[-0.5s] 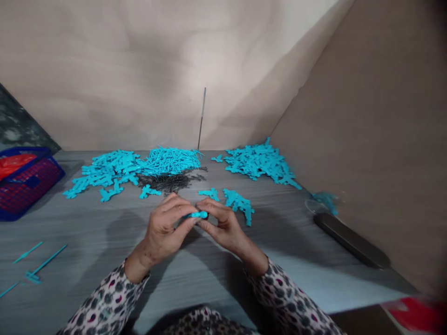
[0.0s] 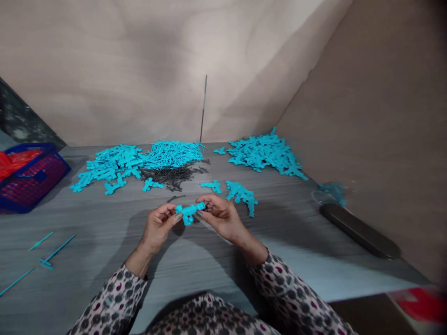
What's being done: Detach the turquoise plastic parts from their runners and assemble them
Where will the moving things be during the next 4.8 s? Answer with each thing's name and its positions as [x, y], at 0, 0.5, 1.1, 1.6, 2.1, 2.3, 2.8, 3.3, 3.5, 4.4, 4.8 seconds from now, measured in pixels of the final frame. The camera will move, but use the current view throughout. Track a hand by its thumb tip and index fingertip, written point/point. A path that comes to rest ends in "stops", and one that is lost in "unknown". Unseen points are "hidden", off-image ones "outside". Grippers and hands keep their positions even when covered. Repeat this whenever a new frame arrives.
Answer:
turquoise plastic toy gun: [189, 211] [190, 215] [187, 213] [187, 220] [186, 221] [185, 219] [179, 223] [182, 220] [185, 215] [184, 217] [181, 215]
left hand: [183, 214]/[180, 211] [186, 217]/[188, 211] [186, 222]/[184, 213] [187, 224]/[184, 225] [189, 225]/[185, 224] [188, 223]/[183, 222] [181, 212]/[184, 208] [182, 216]/[180, 209] [184, 219]/[184, 214] [180, 215]/[185, 216] [176, 214]/[181, 213]
right hand: [196, 213]/[196, 206] [196, 212]/[194, 204] [194, 214]/[197, 210] [190, 222]/[189, 224] [188, 224]/[191, 230] [187, 222]/[189, 227] [185, 225]/[184, 211] [187, 222]/[184, 220] [189, 220]/[187, 217] [189, 220]/[184, 216] [187, 221]/[180, 216]

